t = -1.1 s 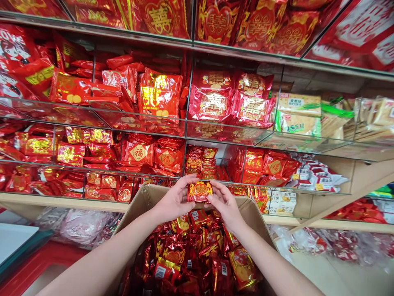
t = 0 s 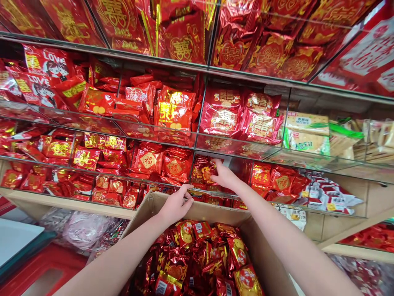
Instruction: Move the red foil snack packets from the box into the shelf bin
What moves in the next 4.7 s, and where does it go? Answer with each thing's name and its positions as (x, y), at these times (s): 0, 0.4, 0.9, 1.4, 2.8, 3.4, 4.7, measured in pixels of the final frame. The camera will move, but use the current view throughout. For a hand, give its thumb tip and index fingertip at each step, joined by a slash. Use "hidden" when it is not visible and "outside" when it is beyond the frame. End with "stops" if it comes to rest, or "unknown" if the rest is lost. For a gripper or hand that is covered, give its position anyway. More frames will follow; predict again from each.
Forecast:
small red foil snack packet: (208, 172) (201, 171) (199, 171) (202, 170) hidden hidden hidden
small red foil snack packet: hidden hidden hidden hidden hidden (208, 229) (208, 205)
left hand: (192, 200)/(194, 189) (189, 202)/(193, 189) (189, 202)/(194, 190) (190, 202)/(193, 190) (192, 205)/(196, 190) (211, 216)/(207, 224) (209, 216)/(208, 206)
right hand: (212, 177)/(212, 162) (202, 177)/(200, 164) (199, 178)/(199, 161) (198, 175)/(208, 159) (195, 270)/(194, 260) (217, 210)/(214, 219) (215, 214)/(216, 206)

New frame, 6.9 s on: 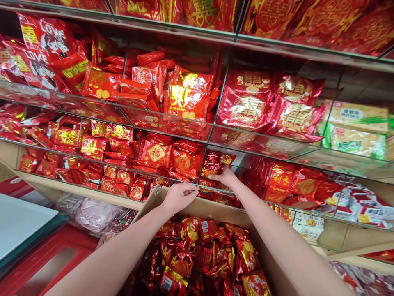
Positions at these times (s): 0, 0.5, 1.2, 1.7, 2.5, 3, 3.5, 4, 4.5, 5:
small red foil snack packet: hidden hidden hidden hidden (210, 220) (211, 217) (212, 174) (210, 172) (212, 177) (212, 177)
left hand: (197, 192)/(199, 191) (196, 192)/(199, 191) (198, 195)/(200, 193) (198, 193)/(199, 193) (212, 202)/(209, 211) (206, 192)/(208, 201) (194, 184)/(192, 192) (194, 184)/(190, 192) (194, 184)/(193, 191) (196, 188)/(193, 194)
right hand: (210, 176)/(217, 165) (221, 162)/(224, 156) (206, 261)/(200, 224) (201, 277)/(201, 243) (217, 211)/(215, 213) (212, 221)/(212, 212) (216, 175)/(216, 168) (209, 178)/(218, 166) (218, 165)/(225, 161) (210, 232)/(209, 227)

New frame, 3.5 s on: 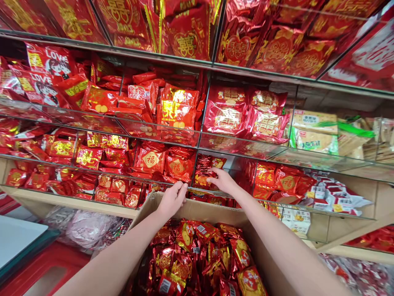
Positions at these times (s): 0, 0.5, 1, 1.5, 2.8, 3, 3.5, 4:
small red foil snack packet: hidden hidden hidden hidden (209, 214) (209, 214) (203, 214) (215, 206)
left hand: (188, 187)/(187, 195) (188, 187)/(185, 195) (189, 187)/(187, 194) (190, 190)/(187, 197) (204, 199)/(204, 209) (205, 198)/(202, 207) (204, 198)/(201, 204) (216, 218)/(214, 210)
right hand: (209, 178)/(209, 172) (202, 181)/(211, 170) (210, 168)/(216, 164) (205, 233)/(204, 229) (218, 209)/(212, 208) (219, 209)/(212, 207) (210, 216)/(206, 208) (217, 210)/(218, 201)

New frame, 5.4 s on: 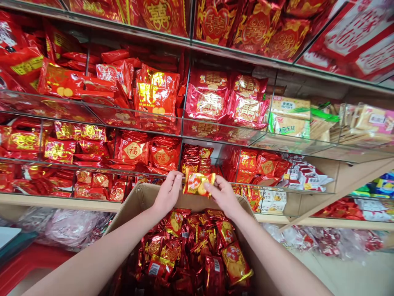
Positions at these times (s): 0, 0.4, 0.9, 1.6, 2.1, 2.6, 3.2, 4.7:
small red foil snack packet: (199, 183) (210, 158) (209, 155) (209, 155) hidden hidden hidden hidden
small red foil snack packet: hidden hidden hidden hidden hidden hidden (197, 197) (211, 159)
left hand: (181, 177)/(184, 178) (180, 184)/(183, 182) (180, 187)/(183, 185) (181, 189)/(183, 186) (183, 190)/(184, 188) (183, 192)/(185, 192) (193, 189)/(195, 195) (182, 179)/(183, 180)
right hand: (209, 181)/(207, 179) (213, 157)/(215, 154) (208, 157)/(210, 154) (212, 153)/(211, 152) (214, 226)/(212, 211) (221, 240)/(219, 217) (206, 183)/(201, 191) (212, 161)/(218, 156)

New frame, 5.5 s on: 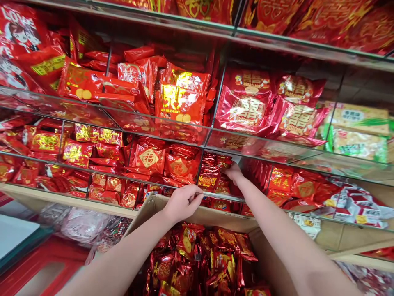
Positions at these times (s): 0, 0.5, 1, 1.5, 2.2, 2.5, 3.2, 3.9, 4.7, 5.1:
small red foil snack packet: hidden hidden hidden hidden hidden hidden (221, 229) (220, 210) (208, 183) (209, 187)
left hand: (200, 196)/(202, 196) (201, 195)/(203, 195) (201, 196)/(203, 196) (201, 196)/(203, 195) (202, 198)/(203, 197) (202, 204)/(203, 202) (216, 209)/(212, 213) (194, 192)/(199, 197) (192, 192)/(190, 199) (192, 196)/(190, 202)

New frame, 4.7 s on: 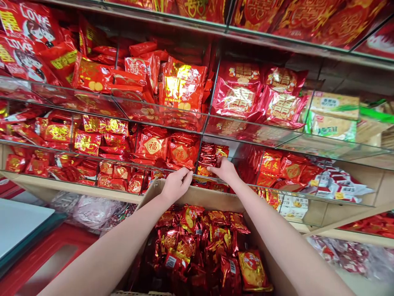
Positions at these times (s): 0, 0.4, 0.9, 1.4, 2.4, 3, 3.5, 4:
small red foil snack packet: hidden hidden (207, 206) (206, 200) (222, 161) (207, 169) stops
left hand: (192, 173)/(190, 180) (192, 177)/(190, 183) (202, 185)/(199, 192) (205, 192)/(205, 185) (198, 180)/(199, 173) (198, 185)/(199, 175) stops
right hand: (208, 166)/(217, 162) (216, 177)/(215, 178) (213, 208)/(208, 205) (216, 208)/(213, 191) (228, 165)/(227, 162) (213, 169)/(217, 166) (221, 195)/(223, 199) (232, 222)/(232, 213)

